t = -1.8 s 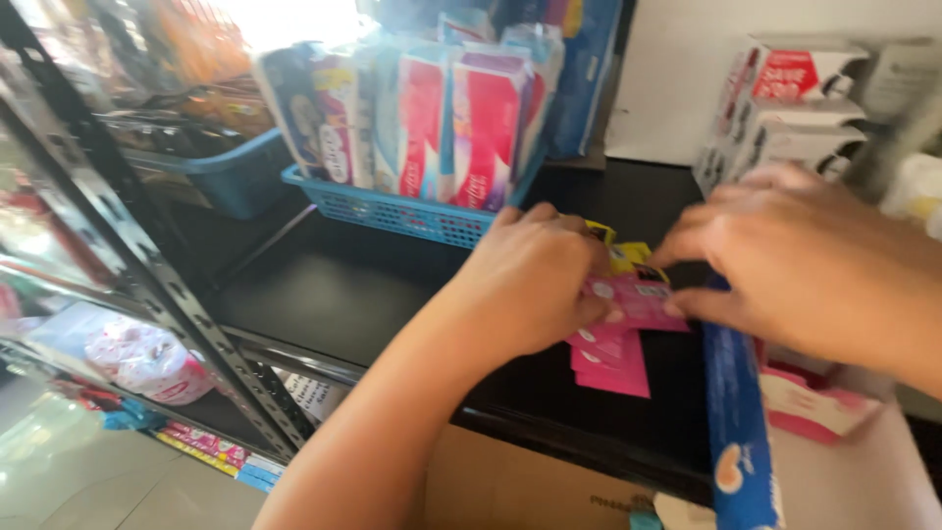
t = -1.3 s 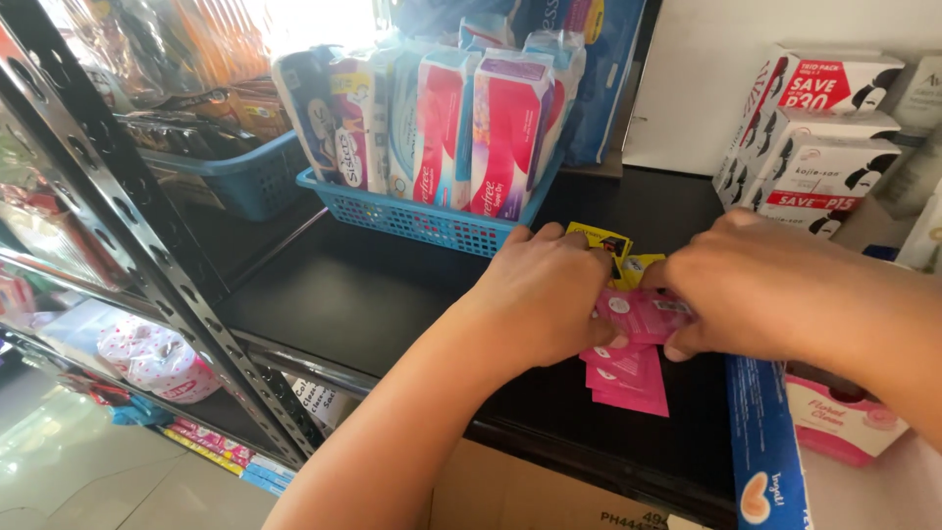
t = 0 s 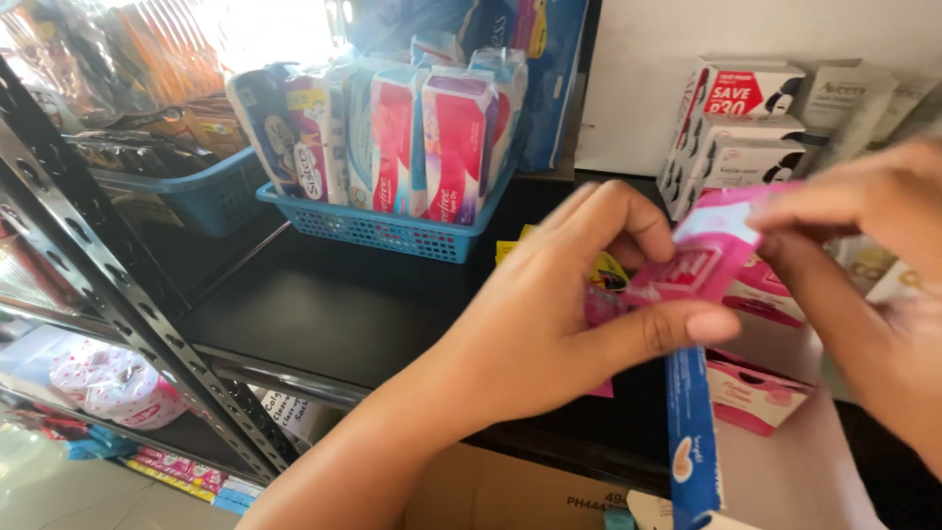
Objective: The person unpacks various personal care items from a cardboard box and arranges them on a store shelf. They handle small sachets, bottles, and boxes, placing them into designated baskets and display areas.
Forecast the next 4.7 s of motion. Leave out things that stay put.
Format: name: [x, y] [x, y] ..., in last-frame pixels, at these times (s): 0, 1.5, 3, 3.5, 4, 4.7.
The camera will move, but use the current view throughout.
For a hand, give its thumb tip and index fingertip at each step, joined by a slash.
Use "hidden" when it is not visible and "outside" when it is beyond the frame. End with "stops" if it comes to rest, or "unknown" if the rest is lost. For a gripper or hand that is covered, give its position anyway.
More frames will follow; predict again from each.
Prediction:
pink pH Care sachet: [704, 250] [801, 319] [846, 321] [860, 391] [893, 396] [906, 298]
left hand: [743, 341]/[653, 255] [785, 350]/[788, 318] [827, 327]/[889, 240] outside/[873, 364] [868, 386]/[857, 332] [882, 347]/[885, 268]
right hand: [773, 245]/[774, 221] [823, 321]/[849, 275] [854, 379]/[872, 361] [919, 353]/outside [908, 354]/[921, 309] [882, 342]/[885, 318]

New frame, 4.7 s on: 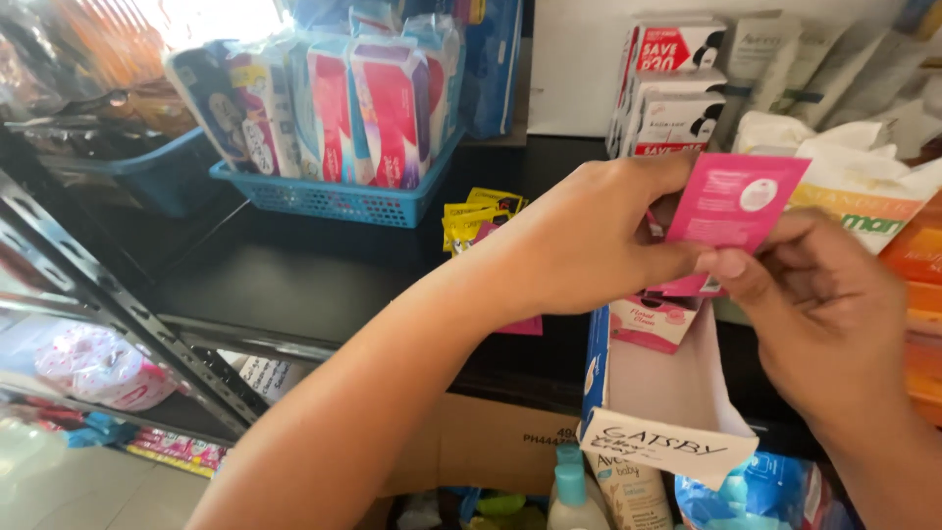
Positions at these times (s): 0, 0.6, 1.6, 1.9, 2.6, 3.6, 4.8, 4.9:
pink pH Care sachet: [729, 221] [755, 212] [684, 252] [660, 263] [657, 256] [674, 272] [643, 287] [643, 287]
left hand: [699, 262]/[707, 195] [687, 281]/[709, 234] [667, 292]/[662, 223] [649, 298]/[652, 214] [656, 308]/[658, 200] [631, 294]/[645, 224] [477, 256]/[488, 209] [473, 268]/[487, 215]
right hand: [720, 262]/[724, 242] [714, 286]/[734, 226] [699, 261]/[701, 224] [711, 270]/[716, 246] [688, 291]/[699, 237] [712, 269]/[714, 242] [570, 242]/[565, 216] [546, 253]/[542, 214]

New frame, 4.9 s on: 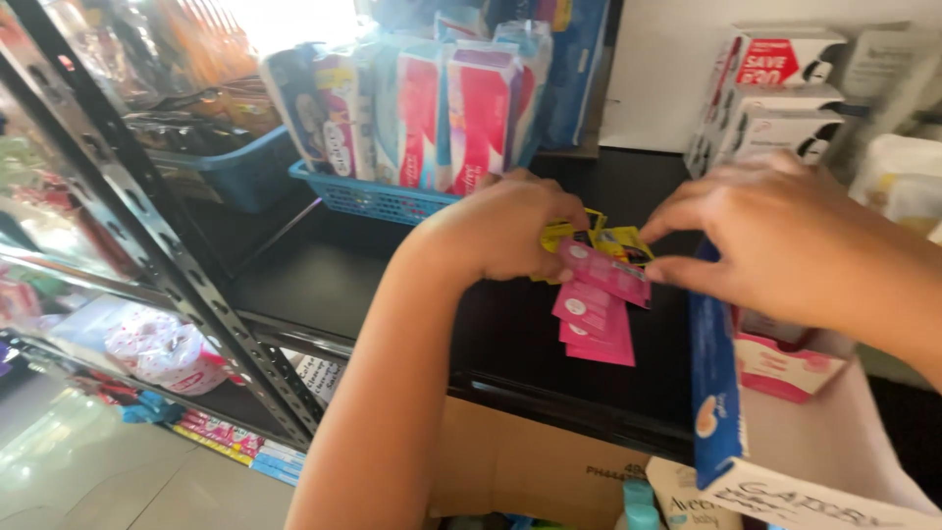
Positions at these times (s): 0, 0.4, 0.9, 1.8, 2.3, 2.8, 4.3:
pink pH Care sachet: [605, 272] [586, 261] [603, 247] [917, 344] outside outside outside
left hand: [564, 283]/[582, 227] [549, 283]/[569, 238] [567, 232]/[577, 227] outside [912, 344]/[845, 324] [901, 324]/[859, 317] [873, 377]/[842, 350]
right hand: [656, 275]/[650, 232] [630, 308]/[631, 261] [631, 303]/[630, 254] [873, 373]/[863, 352] [913, 321]/[896, 320] [905, 317]/[886, 280] [907, 358]/[923, 343]

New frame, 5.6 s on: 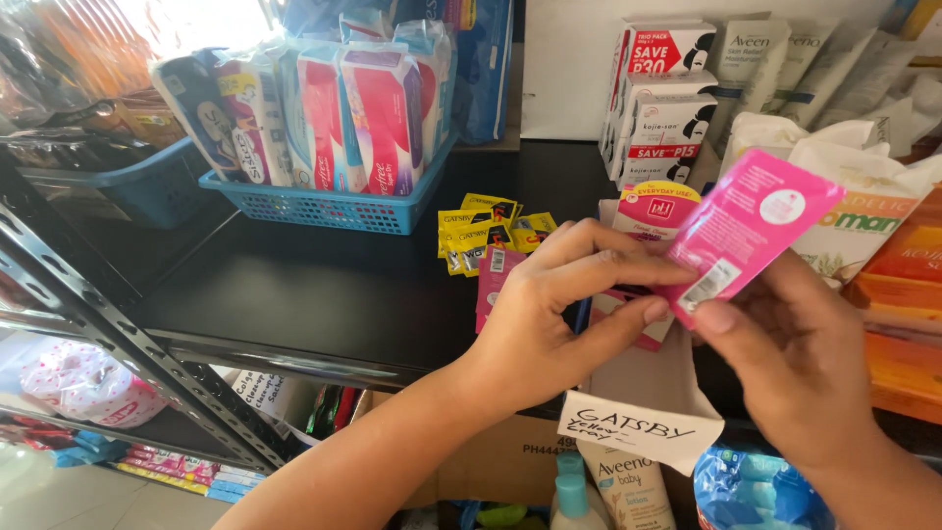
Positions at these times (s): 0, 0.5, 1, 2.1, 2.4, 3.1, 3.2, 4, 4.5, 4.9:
pink pH Care sachet: [746, 238] [705, 249] [700, 268] [666, 301] [688, 279] [705, 244] [727, 227] [780, 207] [701, 238] [660, 249]
left hand: [653, 315]/[682, 268] [650, 304]/[629, 293] [652, 313]/[624, 309] [649, 298]/[632, 292] [633, 296]/[651, 285] [639, 299]/[659, 269] [618, 287]/[638, 269] [600, 295]/[604, 307] [608, 299]/[634, 235] [605, 301]/[628, 227]
right hand: [706, 311]/[702, 257] [708, 300]/[693, 271] [700, 315]/[684, 283] [686, 310]/[673, 291] [707, 287]/[756, 256] [722, 277]/[739, 263] [732, 253]/[753, 228] [779, 235]/[804, 180] [720, 256]/[740, 231] [688, 264]/[706, 255]

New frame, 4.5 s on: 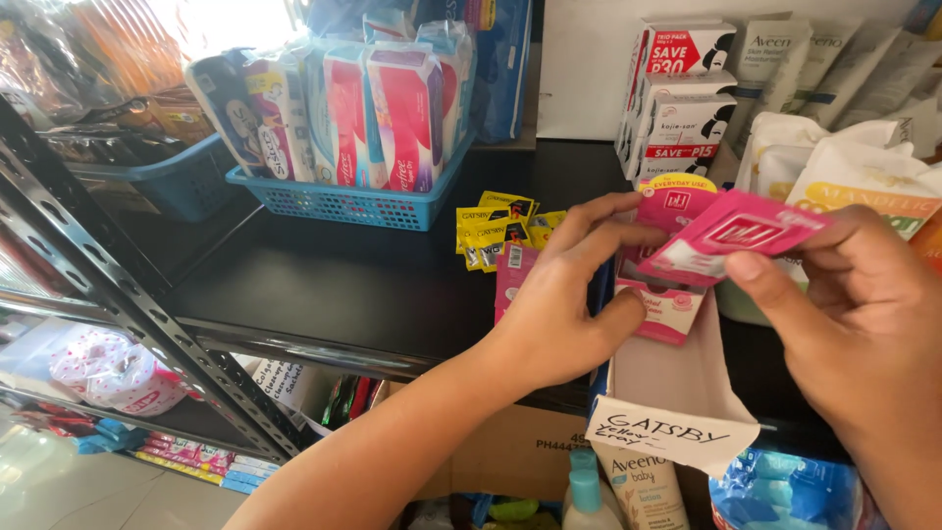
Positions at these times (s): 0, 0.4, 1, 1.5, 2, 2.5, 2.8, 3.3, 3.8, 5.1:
pink pH Care sachet: [727, 240] [684, 250] [677, 269] [663, 267] [679, 264] [661, 269] [656, 251] stops
pink pH Care sachet: [512, 277] [512, 277] [512, 277] [512, 277] [512, 277] [512, 277] [512, 277] [488, 284] [489, 282] [763, 241]
left hand: [630, 301]/[658, 237] [627, 303]/[652, 228] [622, 306]/[648, 235] [627, 301]/[625, 244] [626, 305]/[636, 249] [610, 285]/[619, 240] [502, 261]/[496, 241] [480, 319]/[472, 284] [485, 319]/[472, 287] [729, 264]/[702, 249]
right hand: [747, 259]/[768, 234] [711, 266]/[730, 258] [699, 277]/[718, 212] [696, 278]/[709, 249] [704, 259]/[747, 225] [696, 287]/[694, 253] [632, 256]/[628, 234] [519, 319]/[525, 274] [519, 315]/[528, 291] [780, 268]/[799, 222]

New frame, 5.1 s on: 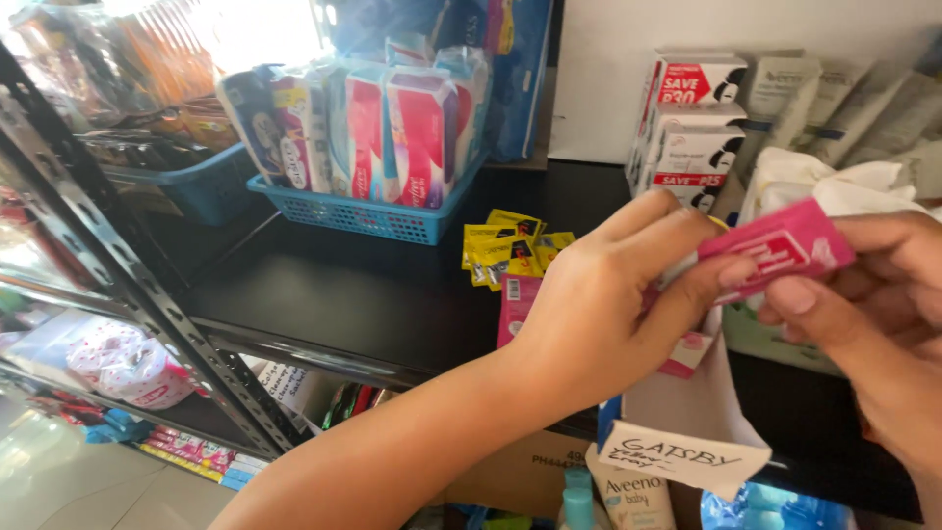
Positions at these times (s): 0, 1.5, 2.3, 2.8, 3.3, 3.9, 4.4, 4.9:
pink pH Care sachet: [765, 256] [719, 291] [734, 283] [772, 295] [754, 278] [734, 281] stops
left hand: [735, 277]/[712, 263] [691, 328]/[685, 325] [683, 315]/[677, 306] [699, 332]/[715, 317] [705, 323]/[689, 276] [702, 319]/[689, 311] [687, 309]/[696, 271] [686, 309]/[680, 239]
right hand: [783, 286]/[802, 245] [728, 338]/[731, 321] [746, 334]/[754, 315] [739, 351]/[744, 299] [741, 331]/[741, 306] [745, 333]/[795, 264] [731, 337]/[721, 298] [725, 338]/[736, 270]

